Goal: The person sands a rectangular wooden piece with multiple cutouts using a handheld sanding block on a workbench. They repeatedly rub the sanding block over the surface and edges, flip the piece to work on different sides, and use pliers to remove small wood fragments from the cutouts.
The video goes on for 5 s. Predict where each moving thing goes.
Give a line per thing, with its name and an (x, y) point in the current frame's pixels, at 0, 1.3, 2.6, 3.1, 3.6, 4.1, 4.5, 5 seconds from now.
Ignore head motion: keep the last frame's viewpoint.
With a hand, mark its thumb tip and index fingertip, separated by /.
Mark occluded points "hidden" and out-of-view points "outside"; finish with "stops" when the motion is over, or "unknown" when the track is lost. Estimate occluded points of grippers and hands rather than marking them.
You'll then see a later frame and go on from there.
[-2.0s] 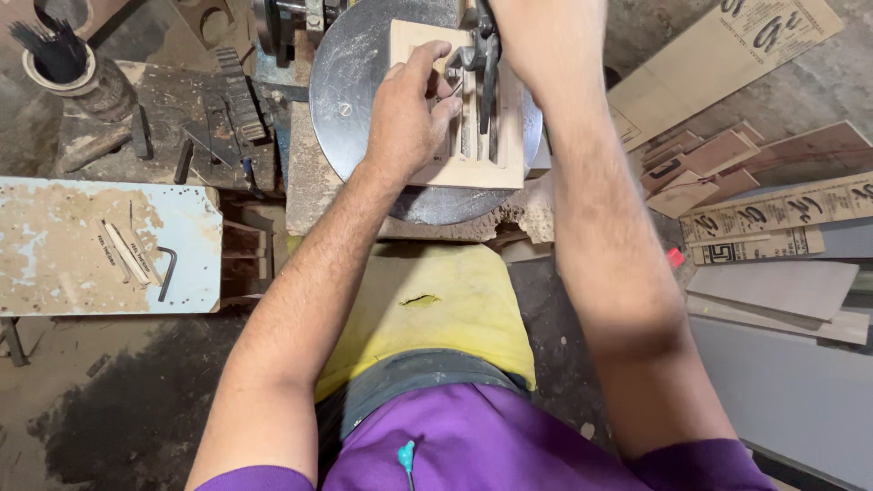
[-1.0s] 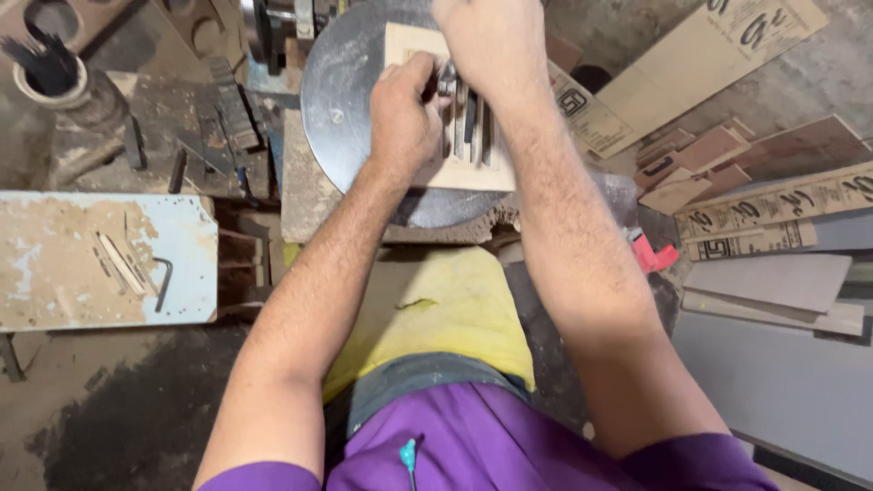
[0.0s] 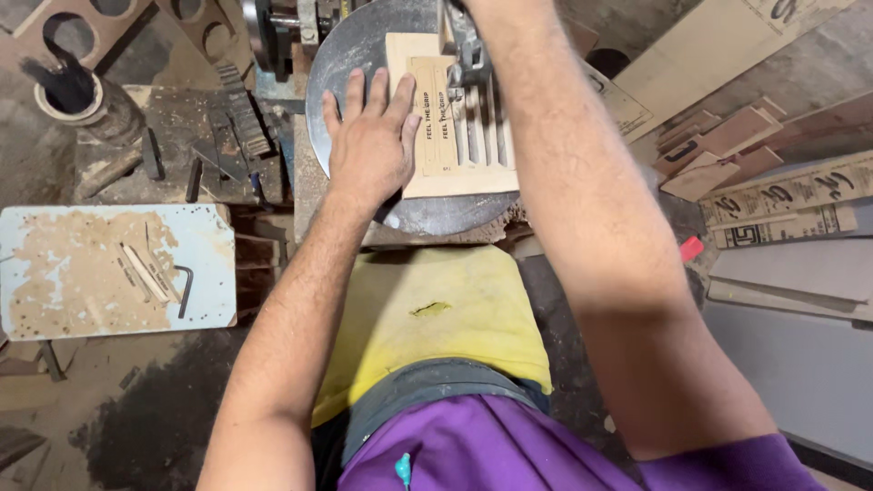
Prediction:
slotted wooden board with printed text: (453, 116) (459, 107) (460, 102) stops
left hand: (414, 117)/(407, 76) (410, 105)/(400, 64) (419, 101)/(400, 55) (419, 99)/(404, 50) (421, 98)/(403, 51) (421, 94)/(401, 52) stops

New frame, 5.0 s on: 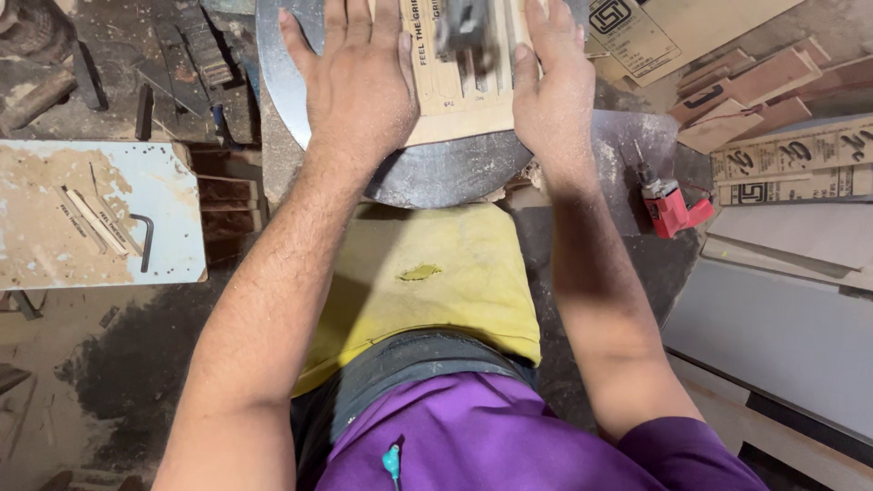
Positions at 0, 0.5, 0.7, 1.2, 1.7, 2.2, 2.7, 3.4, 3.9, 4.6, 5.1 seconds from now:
slotted wooden board with printed text: (454, 50) (453, 46) (450, 47) (450, 43) (450, 43) (449, 39) (448, 36) (447, 35) (450, 42) (446, 59) (463, 78)
left hand: (400, 39)/outside (401, 36)/outside (397, 36)/outside (395, 29)/outside (394, 23)/outside (392, 21)/outside (393, 17)/outside (394, 14)/outside (391, 32)/outside (390, 63)/outside (388, 87)/(376, 30)
right hand: (527, 53)/outside (526, 51)/outside (526, 51)/outside (525, 49)/outside (522, 41)/outside (523, 34)/outside (523, 28)/outside (519, 26)/outside (525, 46)/outside (516, 68)/(522, 13) (471, 156)/(514, 110)

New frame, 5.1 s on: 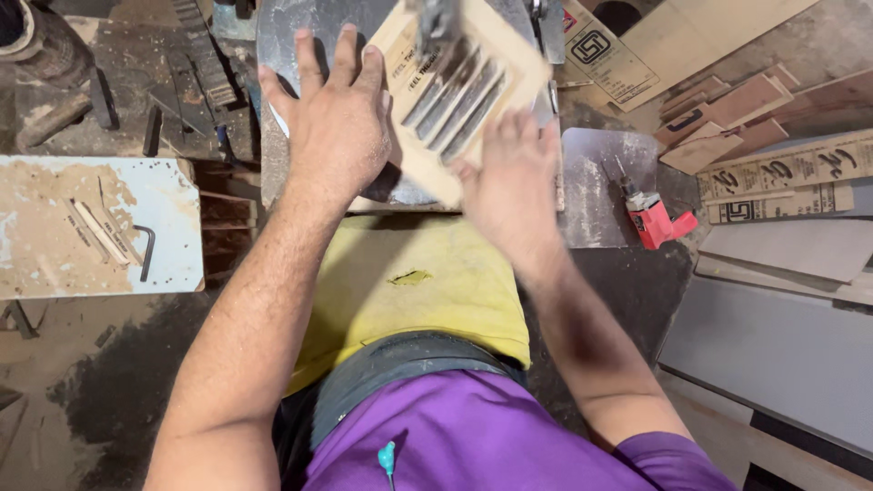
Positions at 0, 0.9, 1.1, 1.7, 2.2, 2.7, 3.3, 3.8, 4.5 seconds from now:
slotted wooden board with printed text: (447, 93) (390, 115) (389, 112) (380, 103) stops
left hand: (379, 102)/(368, 52) (377, 67)/(392, 11) (381, 63)/(387, 16) (347, 136)/(312, 82) (340, 133)/(313, 76) stops
right hand: (456, 162)/(494, 120) (443, 61)/(429, 19) (438, 63)/(433, 21) (444, 63)/(444, 60) (451, 70)/(446, 56) (445, 69)/(442, 66) (451, 68)/(447, 55) stops

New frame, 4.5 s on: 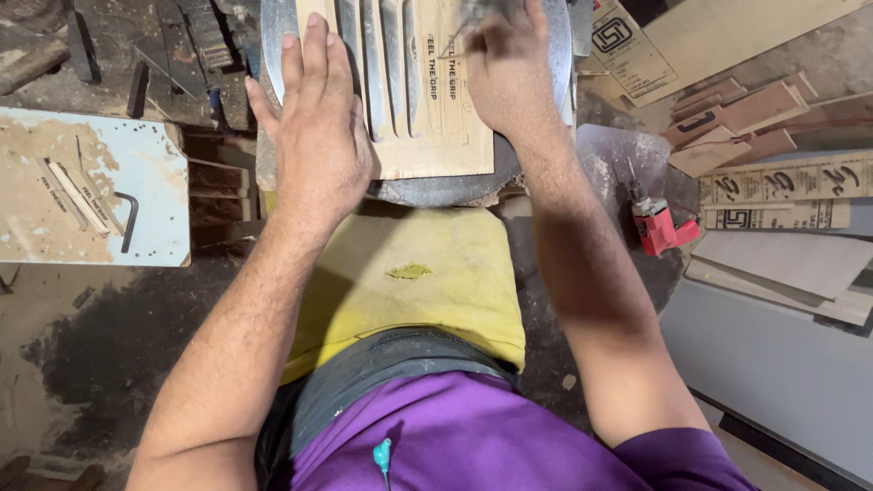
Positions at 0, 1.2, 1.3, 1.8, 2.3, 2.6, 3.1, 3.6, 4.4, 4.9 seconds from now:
slotted wooden board with printed text: (400, 74) (399, 63) (399, 61) (401, 60) (397, 50) (399, 50) (399, 51) (397, 49) (399, 42) (400, 37)
left hand: (346, 104)/(330, 35) (337, 104)/(325, 26) (336, 101)/(326, 25) (337, 98)/(325, 18) (338, 100)/(322, 12) (338, 98)/(323, 10) (338, 92)/(322, 7) (330, 85)/outside (329, 82)/outside (330, 73)/outside
right hand: (482, 42)/(474, 33) (482, 43)/(471, 27) (483, 42)/(473, 29) (479, 50)/outside (485, 51)/outside (474, 43)/outside (475, 38)/(467, 19) (465, 46)/outside outside (485, 3)/(479, 6)

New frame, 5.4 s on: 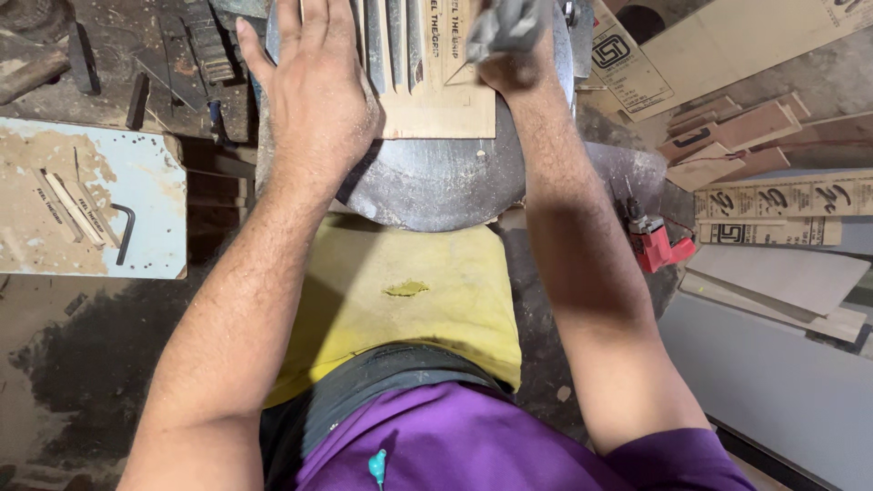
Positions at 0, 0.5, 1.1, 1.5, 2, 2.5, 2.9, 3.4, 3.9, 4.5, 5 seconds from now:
slotted wooden board with printed text: (404, 40) (405, 33) (407, 30) (406, 32) (369, 84) (394, 132) (402, 128) (396, 135) (400, 135) (423, 145) (445, 147)
left hand: (337, 72)/outside (334, 72)/outside (336, 70)/outside (347, 55)/outside (365, 194)/(336, 146) (420, 78)/(438, 45) (430, 67)/(449, 41) (427, 76)/(445, 49) (418, 76)/(436, 50) (416, 94)/(429, 65) (418, 102)/(419, 60)
right hand: (488, 10)/(483, 18) (488, 2)/(483, 17) (470, 104)/(472, 82) (468, 103)/(481, 62) (486, 89)/(503, 41) (490, 82)/(487, 75) (492, 78)/(500, 55) (455, 206)/(503, 146) (469, 198)/(505, 131) (497, 180)/(516, 115) (518, 148)/(517, 92)

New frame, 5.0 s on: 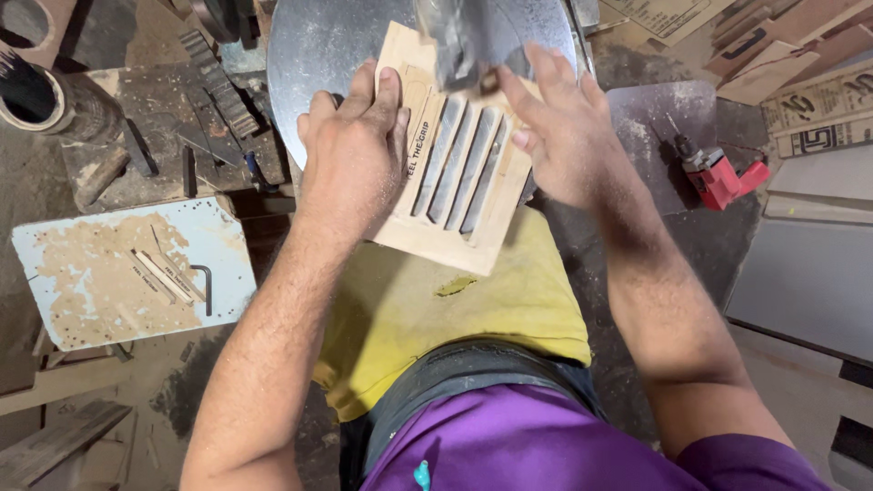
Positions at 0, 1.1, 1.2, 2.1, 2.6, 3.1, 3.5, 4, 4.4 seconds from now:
left hand: (401, 116)/(393, 74) (393, 110)/(385, 53) (394, 110)/(384, 53) (389, 111)/(373, 54) (385, 115)/(368, 57) stops
right hand: (517, 129)/(501, 74) (500, 62)/(480, 26) (498, 65)/(479, 26) (503, 145)/(523, 76) (490, 243)/(529, 141) (491, 239)/(526, 133) (496, 248)/(529, 141) stops

